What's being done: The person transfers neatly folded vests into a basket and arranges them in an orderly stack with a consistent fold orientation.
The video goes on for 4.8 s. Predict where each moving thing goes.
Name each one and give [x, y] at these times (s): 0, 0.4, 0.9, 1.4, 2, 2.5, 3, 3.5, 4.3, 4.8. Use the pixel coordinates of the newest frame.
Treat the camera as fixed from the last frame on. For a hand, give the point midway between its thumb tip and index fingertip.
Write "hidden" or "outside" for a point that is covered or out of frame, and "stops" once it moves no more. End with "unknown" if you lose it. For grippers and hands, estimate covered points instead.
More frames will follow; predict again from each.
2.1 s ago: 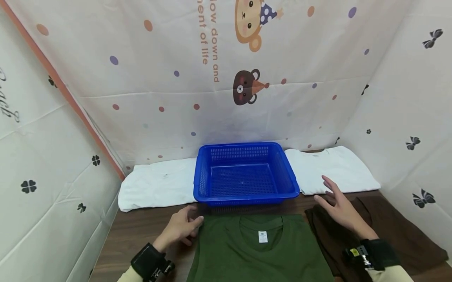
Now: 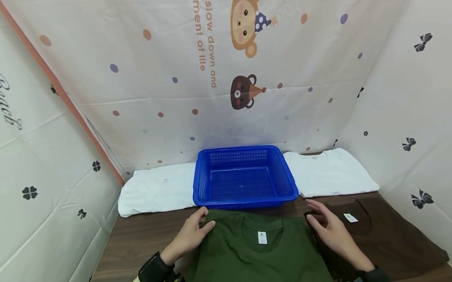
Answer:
folded green vest: [260, 254] [257, 252] [254, 252] [249, 253] [245, 253] [243, 254] [242, 254] [242, 254] [252, 252] [256, 245]
left hand: [211, 224] [217, 222] [224, 221] [217, 221] [216, 222] [207, 218] [195, 227] [203, 237] [216, 230] [226, 224]
right hand: [310, 210] [304, 216] [297, 226] [294, 223] [281, 232] [278, 229] [281, 225] [277, 231] [297, 231] [306, 233]

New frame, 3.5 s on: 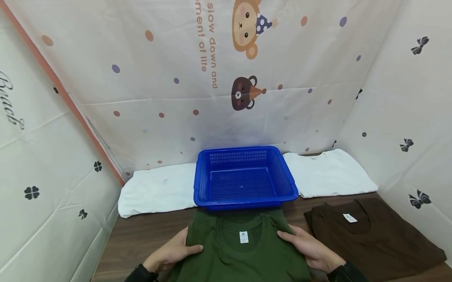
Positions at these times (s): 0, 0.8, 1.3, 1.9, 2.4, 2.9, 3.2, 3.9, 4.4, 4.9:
folded green vest: [243, 254] [253, 253] [257, 246] [260, 231] [259, 208] [247, 189] [239, 182] [243, 176] [250, 169] [249, 169]
left hand: [204, 237] [217, 229] [227, 224] [221, 203] [212, 188] [198, 177] [194, 177] [198, 172] [207, 163] [204, 160]
right hand: [277, 231] [297, 231] [306, 233] [314, 227] [309, 194] [287, 165] [274, 152] [280, 156] [289, 149] [286, 146]

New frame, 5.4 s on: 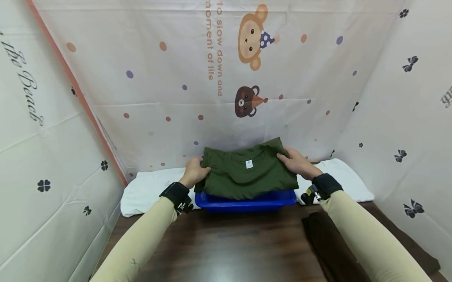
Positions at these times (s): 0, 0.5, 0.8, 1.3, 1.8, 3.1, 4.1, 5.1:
folded green vest: [247, 174] [245, 177] [245, 179] [245, 179] [244, 180] [244, 183] stops
left hand: [207, 164] [207, 165] [209, 162] [215, 172] [215, 178] [209, 177] [192, 178] [191, 191]
right hand: [278, 151] [274, 152] [273, 152] [269, 154] [266, 155] [266, 158] [269, 162] [304, 155]

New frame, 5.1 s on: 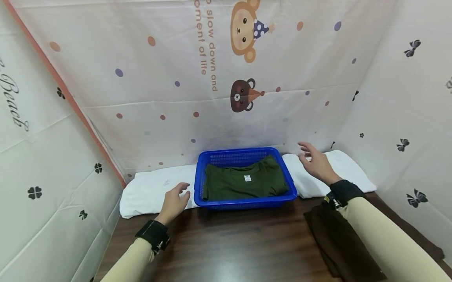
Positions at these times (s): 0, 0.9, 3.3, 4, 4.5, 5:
folded brown vest: [346, 247] [346, 247] hidden [317, 244] [299, 246] [277, 247]
left hand: [189, 190] [186, 202] [184, 215] [189, 217] [194, 223] [201, 229]
right hand: [303, 149] [369, 185] unknown

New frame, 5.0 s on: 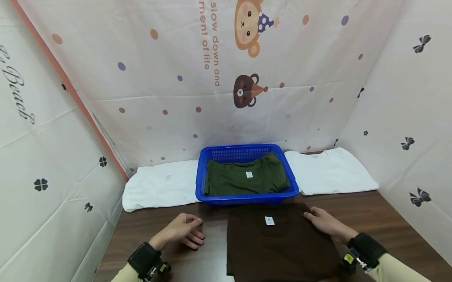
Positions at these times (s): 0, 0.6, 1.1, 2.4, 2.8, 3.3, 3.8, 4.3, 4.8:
folded brown vest: [278, 243] [259, 244] [257, 243] [254, 243] [249, 244] [250, 245] [251, 246] [254, 243] [255, 233]
left hand: [202, 224] [205, 224] [215, 233] [221, 223] [221, 224] [227, 224] [243, 231] [255, 227] [255, 211]
right hand: [308, 217] [289, 218] [289, 217] [279, 221] [269, 226] [279, 229] [278, 234] [279, 237] [283, 234]

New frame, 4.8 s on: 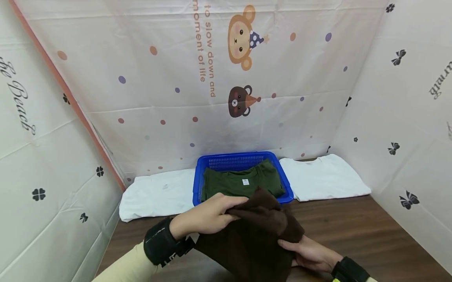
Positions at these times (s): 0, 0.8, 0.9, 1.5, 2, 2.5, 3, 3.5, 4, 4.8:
folded brown vest: [251, 237] [248, 205] [248, 201] [241, 185] [238, 180] [240, 178] [242, 173] [239, 173] [238, 175] [238, 177]
left hand: [250, 213] [224, 175] [219, 172] [204, 170] [201, 177] [203, 170] [204, 164] [207, 173] [208, 178] [207, 180]
right hand: [279, 239] [286, 204] [286, 197] [274, 169] [262, 159] [267, 155] [267, 148] [259, 143] [255, 144] [249, 150]

